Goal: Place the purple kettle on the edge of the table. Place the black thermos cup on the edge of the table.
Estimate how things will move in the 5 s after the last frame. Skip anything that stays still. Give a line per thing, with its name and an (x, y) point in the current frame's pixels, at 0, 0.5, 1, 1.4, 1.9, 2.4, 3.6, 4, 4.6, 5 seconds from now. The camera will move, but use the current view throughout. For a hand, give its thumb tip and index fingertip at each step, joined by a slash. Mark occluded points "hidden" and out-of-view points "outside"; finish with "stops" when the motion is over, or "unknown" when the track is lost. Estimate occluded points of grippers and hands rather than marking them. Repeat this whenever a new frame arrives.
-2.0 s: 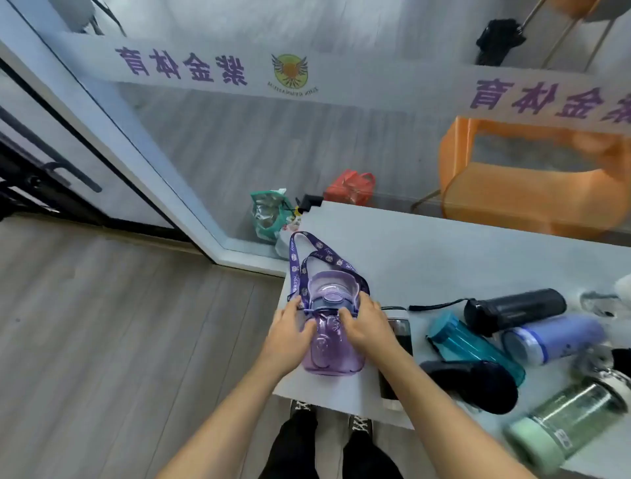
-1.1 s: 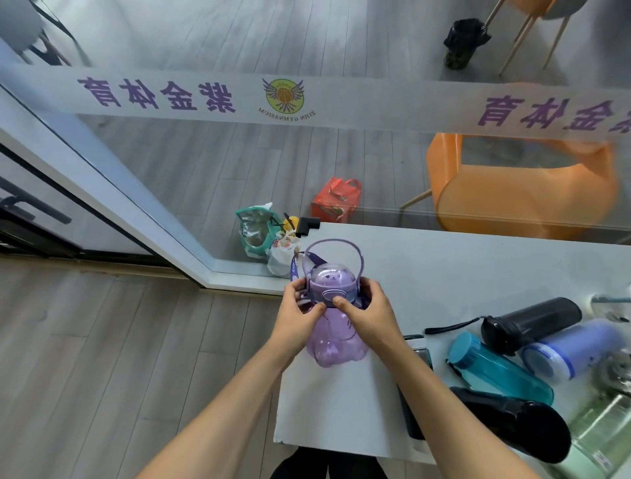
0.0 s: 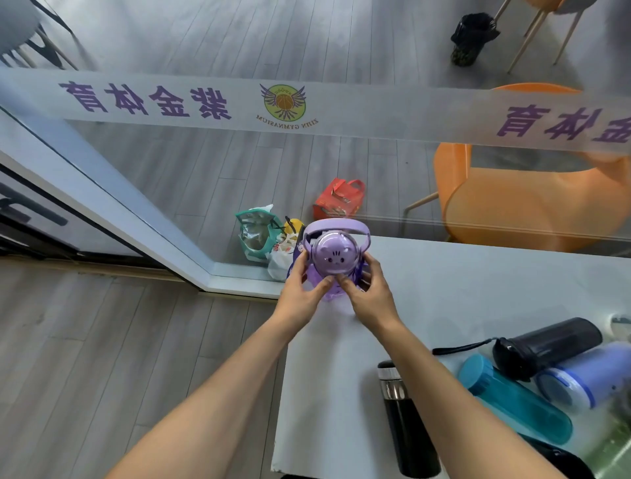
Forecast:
purple kettle with strap: (334, 260) (337, 235) (337, 240) stops
black thermos with silver band: (407, 423) (407, 423) (407, 423) (340, 449) (345, 453) (361, 409) (433, 263) (429, 243) stops
left hand: (335, 280)/(312, 248) (334, 254)/(316, 223) (321, 325)/(313, 290) (322, 408)/(312, 383) (333, 420)/(325, 398) (349, 425)/(339, 391) (421, 269)/(422, 257) (419, 251)/(425, 235) (423, 273)/(407, 251) (463, 413)/(480, 395)
right hand: (338, 276)/(358, 253) (339, 246)/(361, 228) (355, 285)/(375, 268) (358, 397)/(373, 377) (352, 417)/(351, 404) (378, 410)/(374, 389) (454, 256)/(447, 261) (451, 230)/(443, 235) (469, 239)/(465, 242) (539, 369)/(525, 363)

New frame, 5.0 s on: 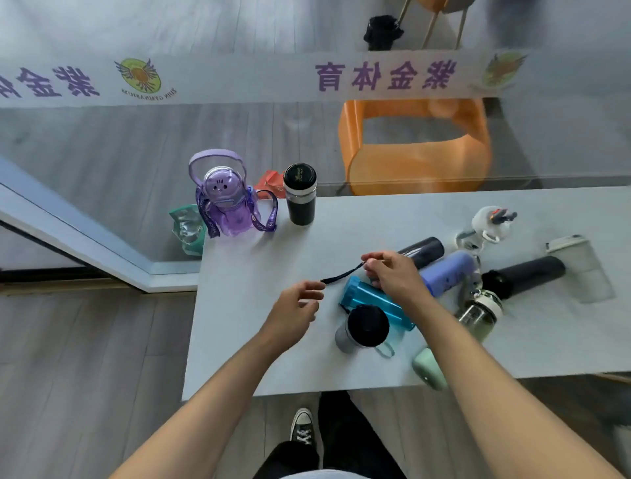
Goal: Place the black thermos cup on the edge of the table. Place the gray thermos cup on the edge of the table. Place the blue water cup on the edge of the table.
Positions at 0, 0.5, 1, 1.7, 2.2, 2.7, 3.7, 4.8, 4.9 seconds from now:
tall dark gray thermos: (362, 329) (363, 331) (352, 318) (355, 208) (355, 186) stops
teal blue water cup: (377, 299) (377, 299) (377, 299) (377, 299) (377, 299) (377, 299) (377, 299) (350, 281) (349, 280)
left hand: (312, 304)/(326, 290) (359, 356)/(351, 324) (359, 335)/(342, 313) (335, 234)/(344, 202) (344, 212)/(341, 181) (350, 208)/(344, 174) (355, 232)/(347, 214) (347, 282)/(334, 266) (347, 287)/(329, 268)
right hand: (370, 264)/(362, 262) (382, 346)/(378, 324) (367, 332)/(362, 306) (374, 207)/(367, 193) (373, 184)/(367, 173) (378, 180)/(370, 168) (396, 205)/(391, 197) (360, 288)/(363, 264) (364, 289)/(363, 266)

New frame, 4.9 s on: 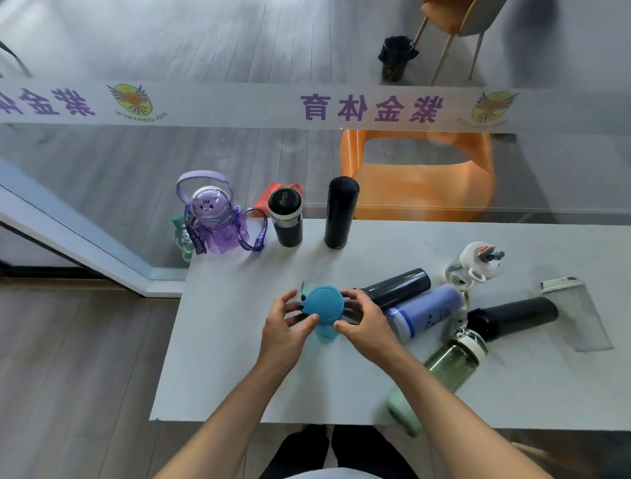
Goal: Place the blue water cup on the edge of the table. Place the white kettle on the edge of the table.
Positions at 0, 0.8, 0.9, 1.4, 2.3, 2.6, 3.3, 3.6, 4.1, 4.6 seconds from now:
teal blue water cup: (324, 310) (389, 233) (390, 227) (385, 221) stops
small white kettle: (474, 265) (474, 265) (474, 265) (474, 265) (474, 265) (474, 265) (457, 237) (437, 226) stops
left hand: (318, 319)/(303, 297) (371, 240)/(375, 222) (370, 235)/(380, 218) (374, 228)/(370, 214) (424, 259)/(441, 255) (459, 268)/(459, 257) (458, 245)/(449, 235) (437, 237)/(428, 226) (437, 237)/(422, 228) (445, 343)/(432, 328)
right hand: (336, 322)/(337, 298) (410, 223)/(404, 217) (411, 219)/(406, 213) (402, 213)/(399, 206) (508, 228)/(501, 223) (520, 269)/(517, 264) (480, 231)/(473, 232) (458, 218)/(451, 219) (461, 217)/(457, 217) (474, 296)/(467, 285)

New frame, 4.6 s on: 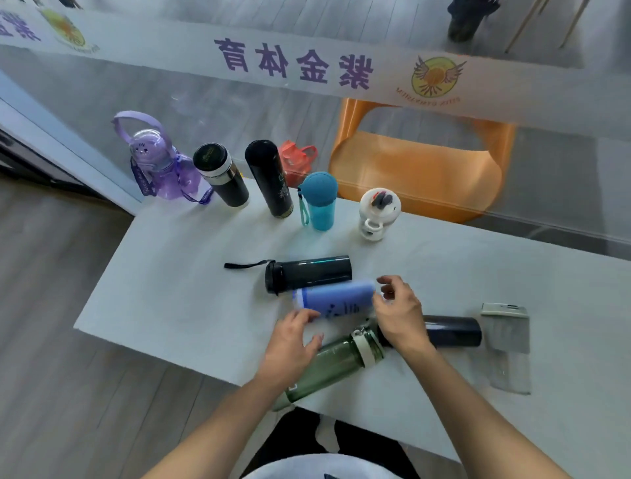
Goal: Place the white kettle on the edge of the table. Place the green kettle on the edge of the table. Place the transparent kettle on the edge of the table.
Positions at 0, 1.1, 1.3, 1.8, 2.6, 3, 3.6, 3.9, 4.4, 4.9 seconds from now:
green kettle: (333, 363) (345, 361) (342, 351) (395, 321) (463, 217) (459, 220) stops
transparent cup with gray lid: (507, 346) (507, 346) (507, 346) (507, 346) (507, 346) (507, 346) (507, 346) (507, 346) (513, 337) (533, 253)
left hand: (321, 336)/(320, 318) (346, 403)/(336, 354) (342, 389)/(334, 345) (399, 344)/(389, 297) (428, 238)/(446, 212) (428, 240)/(449, 211) (453, 310)/(467, 300) (498, 350)/(505, 337) (520, 328)/(519, 318) (518, 276)/(527, 250)
right hand: (376, 298)/(378, 286) (387, 367)/(367, 363) (374, 362)/(361, 351) (446, 315)/(418, 313) (507, 209)/(488, 211) (499, 220)/(481, 215) (553, 315)/(542, 303) (561, 354)/(553, 344) (542, 319)/(528, 329) (575, 254)/(558, 258)

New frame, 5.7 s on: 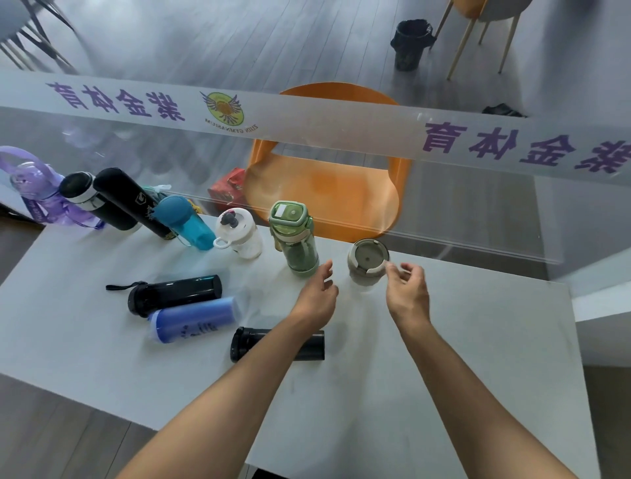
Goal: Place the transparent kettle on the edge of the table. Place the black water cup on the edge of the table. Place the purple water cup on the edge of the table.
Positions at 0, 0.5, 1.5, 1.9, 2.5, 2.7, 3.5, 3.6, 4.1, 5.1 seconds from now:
black water cup: (266, 345) (273, 346) (333, 380) (422, 345) (434, 269) (435, 271) (432, 277) stops
left hand: (332, 287)/(330, 261) (236, 356)/(238, 341) (310, 387)/(320, 370) (396, 350)/(413, 330) (410, 288)/(422, 258) (411, 289)/(422, 260) (288, 356)/(304, 348) (255, 358)/(270, 350) (145, 333)/(147, 327) (162, 319)/(157, 322)
right hand: (390, 263)/(398, 266) (298, 359)/(302, 329) (311, 402)/(341, 380) (405, 362)/(435, 337) (427, 286)/(447, 264) (427, 288)/(448, 266) (347, 342)/(348, 332) (310, 340)/(310, 327) (195, 326)/(196, 296) (191, 345)/(202, 313)

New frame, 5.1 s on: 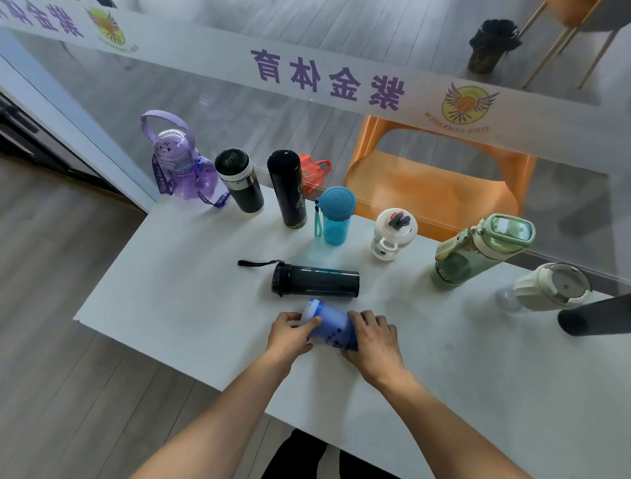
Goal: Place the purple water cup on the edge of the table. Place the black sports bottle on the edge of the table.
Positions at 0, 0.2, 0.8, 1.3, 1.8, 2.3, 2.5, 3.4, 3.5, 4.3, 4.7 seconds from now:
purple-blue water cup: (330, 325) (344, 319) (425, 348) (540, 384) outside outside outside outside outside hidden hidden
black sports bottle with strap: (315, 281) (315, 281) (315, 281) (315, 281) (315, 281) (315, 281) (315, 281) (315, 281) (315, 281) (318, 280) (297, 267)
left hand: (318, 316)/(302, 316) (320, 310)/(312, 311) (424, 365)/(408, 337) (526, 389)/(521, 377) outside outside outside (478, 371)/(484, 365) (414, 360)/(418, 349) (288, 306)/(272, 271) (285, 279)/(268, 265)
right hand: (346, 347)/(351, 314) (354, 349)/(365, 313) (446, 370)/(442, 360) (573, 394)/(566, 395) outside outside outside (534, 359)/(534, 346) (470, 350)/(470, 334) (296, 292)/(297, 259) (284, 281)/(295, 252)

